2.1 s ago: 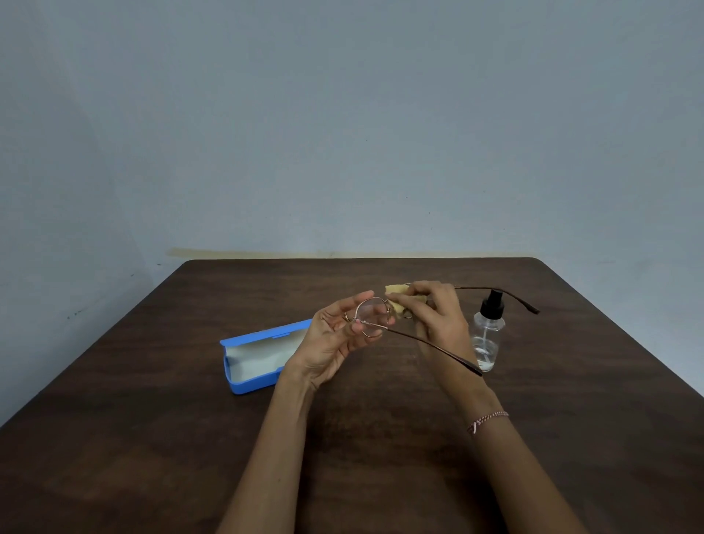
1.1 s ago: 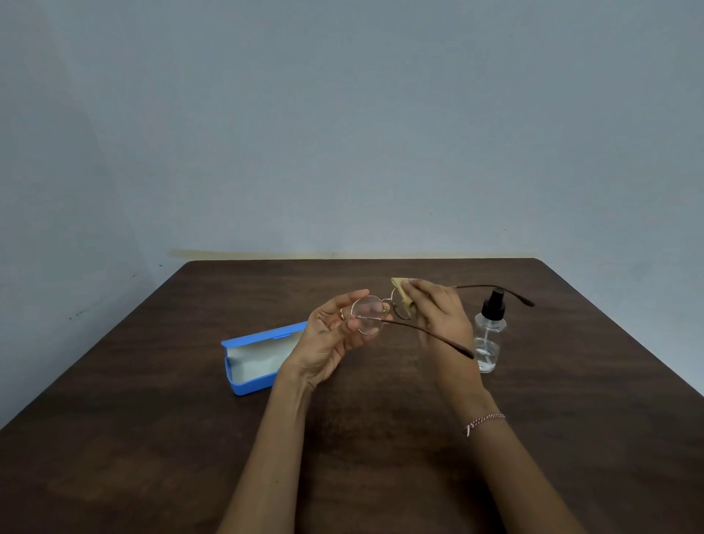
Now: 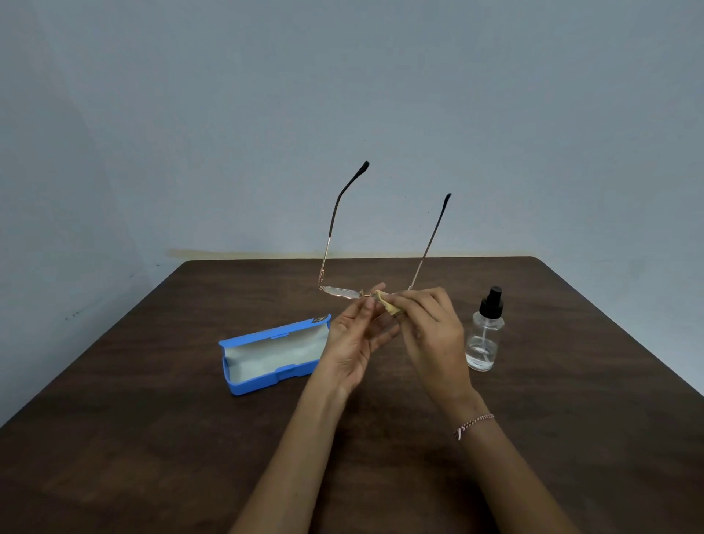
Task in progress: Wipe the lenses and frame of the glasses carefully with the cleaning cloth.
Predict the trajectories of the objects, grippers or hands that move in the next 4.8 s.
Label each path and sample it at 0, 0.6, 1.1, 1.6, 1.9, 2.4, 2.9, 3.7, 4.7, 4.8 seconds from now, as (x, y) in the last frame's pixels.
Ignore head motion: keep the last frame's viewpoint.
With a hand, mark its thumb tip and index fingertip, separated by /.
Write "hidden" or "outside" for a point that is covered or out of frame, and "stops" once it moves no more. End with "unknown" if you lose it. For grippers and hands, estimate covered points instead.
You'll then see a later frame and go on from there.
round wire-frame glasses: (368, 295) (351, 292) (355, 299) (359, 303) (359, 305) (373, 312) (373, 313) (347, 302) (357, 301) (353, 296)
yellow cleaning cloth: (388, 304) (369, 303) (375, 306) (381, 310) (377, 303) (387, 293) (385, 292) (371, 315) (376, 307) (374, 308)
left hand: (378, 300)/(387, 288) (364, 294)/(366, 280) (374, 298)/(371, 279) (377, 303)/(378, 282) (371, 314)/(384, 291) (390, 323)/(393, 293) (384, 325)/(386, 282) (369, 309)/(366, 277) (372, 303)/(375, 283) (367, 304)/(368, 282)
right hand: (400, 311)/(391, 291) (380, 318)/(370, 291) (384, 312)/(375, 296) (395, 312)/(382, 294) (395, 313)/(378, 294) (402, 307)/(388, 288) (394, 312)/(387, 289) (382, 318)/(371, 300) (384, 312)/(379, 295) (379, 314)/(374, 293)

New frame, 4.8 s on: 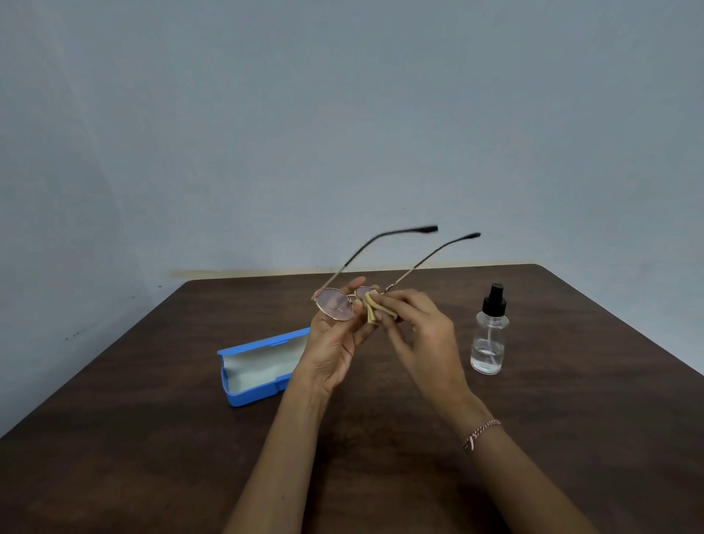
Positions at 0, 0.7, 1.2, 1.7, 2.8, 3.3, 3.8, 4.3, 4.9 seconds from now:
round wire-frame glasses: (352, 296) (357, 291) (374, 300) (387, 310) (381, 315) (378, 313) (375, 315) (374, 319) (379, 311)
yellow cleaning cloth: (374, 307) (381, 303) (403, 293) (413, 293) (381, 299) (378, 304) (372, 297) (368, 301) (384, 294)
left hand: (366, 302)/(367, 282) (364, 298)/(381, 288) (338, 281)/(358, 275) (347, 309)/(365, 274) (372, 310)/(382, 278) (361, 314)/(373, 281) (375, 315)/(390, 292) (375, 319)/(384, 284) (372, 322)/(373, 279)
right hand: (379, 313)/(373, 292) (392, 309)/(386, 286) (407, 290)/(404, 271) (418, 288)/(411, 275) (390, 306)/(383, 268) (383, 311)/(379, 284) (388, 314)/(371, 289) (392, 315)/(367, 297) (392, 303)/(383, 279)

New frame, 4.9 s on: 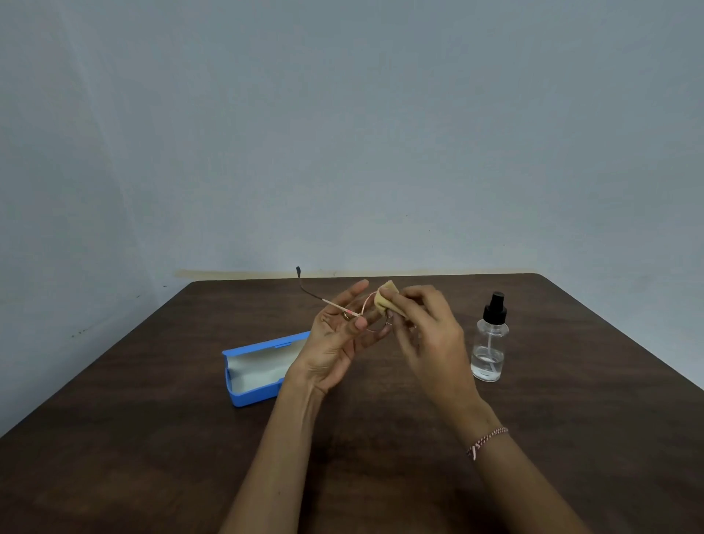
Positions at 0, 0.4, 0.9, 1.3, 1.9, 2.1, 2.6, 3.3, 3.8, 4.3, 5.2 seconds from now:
round wire-frame glasses: (383, 316) (377, 315) (370, 304) (375, 304) (381, 312) (376, 317) (381, 306) (367, 298) (377, 304) (375, 307) (363, 296)
yellow cleaning cloth: (387, 299) (379, 304) (361, 311) (368, 309) (380, 301) (365, 303) (359, 310) (370, 304) (364, 310) (381, 296) (391, 294)
left hand: (376, 327)/(377, 285) (364, 315)/(365, 285) (346, 302)/(348, 275) (348, 303)/(351, 274) (364, 318)/(367, 288) (371, 320)/(375, 290) (357, 303)/(362, 274) (337, 302)/(342, 270) (360, 304)/(363, 276) (365, 306)/(368, 278) (329, 296)/(336, 263)
right hand: (395, 309)/(387, 285) (388, 317)/(380, 295) (378, 324)/(363, 303) (382, 324)/(368, 301) (390, 312)/(381, 290) (378, 317)/(365, 294) (372, 326)/(361, 300) (386, 323)/(372, 299) (375, 322)/(362, 300) (397, 317)/(383, 289) (407, 317)/(392, 286)

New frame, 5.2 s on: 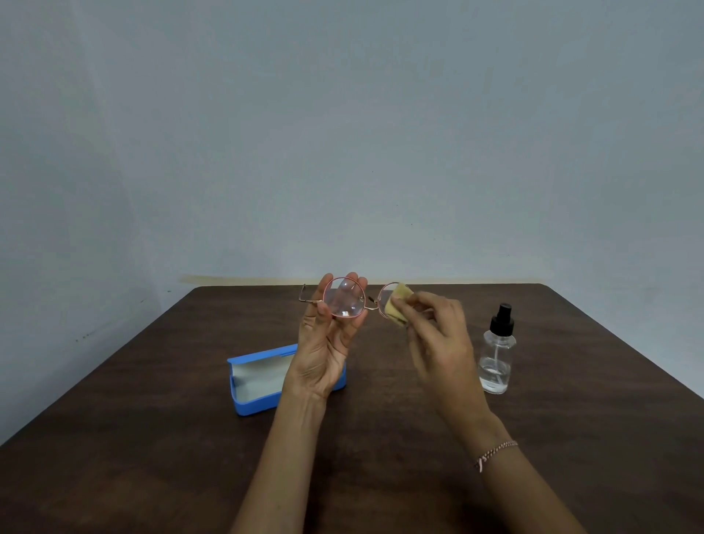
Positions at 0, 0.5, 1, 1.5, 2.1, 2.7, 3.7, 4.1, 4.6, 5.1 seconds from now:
round wire-frame glasses: (372, 306) (378, 315) (391, 307) (379, 309) (378, 318) (376, 315) (358, 314) (357, 317) (366, 322) (370, 323)
yellow cleaning cloth: (398, 304) (401, 315) (420, 310) (407, 314) (401, 318) (417, 302) (386, 313) (378, 318) (385, 311) (388, 309)
left hand: (338, 306)/(344, 273) (342, 313)/(351, 280) (381, 305)/(387, 283) (399, 315)/(405, 295) (399, 331)/(405, 309) (397, 325)/(403, 304) (379, 328)/(384, 302) (379, 332)/(382, 305) (388, 336)/(389, 303) (388, 340)/(388, 303)
right hand: (414, 327)/(400, 296) (412, 313)/(410, 281) (426, 304)/(427, 292) (407, 312)/(415, 294) (401, 313)/(405, 301) (432, 309)/(428, 288) (387, 325)/(385, 313) (380, 328)/(376, 308) (398, 323)/(387, 303) (402, 323)/(388, 302)

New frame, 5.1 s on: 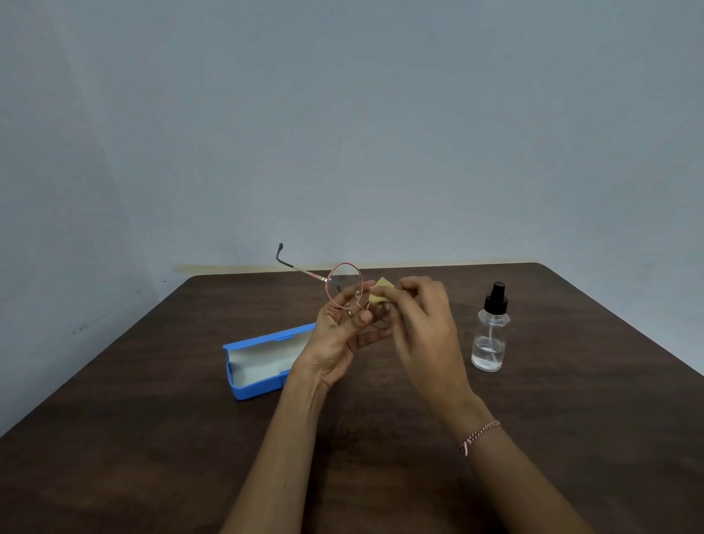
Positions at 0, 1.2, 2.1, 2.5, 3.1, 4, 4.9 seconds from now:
round wire-frame glasses: (362, 305) (325, 289) (341, 285) (339, 285) (355, 287) (362, 287) (366, 283)
yellow cleaning cloth: (381, 291) (365, 303) (383, 291) (380, 292) (384, 292) (391, 297) (392, 304)
left hand: (380, 321)/(380, 284) (344, 287)/(349, 267) (357, 290)/(364, 274) (356, 284)/(367, 271) (372, 291)/(381, 277) stops
right hand: (395, 304)/(381, 284) (377, 315)/(364, 296) (396, 301)/(385, 277) (395, 303)/(385, 282) (395, 307)/(385, 283) (386, 303)/(391, 277) (393, 315)/(395, 300)

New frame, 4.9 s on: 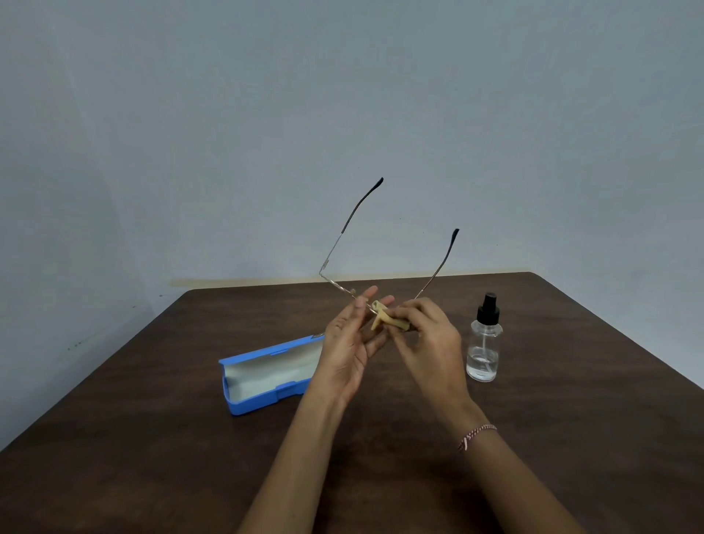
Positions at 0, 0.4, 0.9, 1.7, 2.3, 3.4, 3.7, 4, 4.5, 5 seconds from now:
round wire-frame glasses: (360, 296) (334, 298) (358, 303) (356, 306) (358, 306) (354, 309) (345, 301) (351, 297) (345, 290) (342, 289)
yellow cleaning cloth: (386, 316) (390, 315) (407, 318) (404, 312) (399, 313) (408, 287) (393, 303) (403, 294) stops
left hand: (368, 302)/(380, 290) (356, 303)/(356, 288) (379, 310)/(383, 298) (379, 313)/(380, 298) (378, 314)/(381, 298) (374, 311)/(372, 295) (365, 310)/(363, 295) (368, 309)/(367, 294) (363, 305)/(360, 286) (358, 305)/(356, 286)
right hand: (387, 327)/(388, 312) (389, 319)/(397, 311) (402, 317)/(402, 310) (426, 304)/(408, 307) (397, 316)/(397, 314) (404, 284)/(407, 282) (385, 308)/(391, 299) (396, 298)/(401, 291) stops

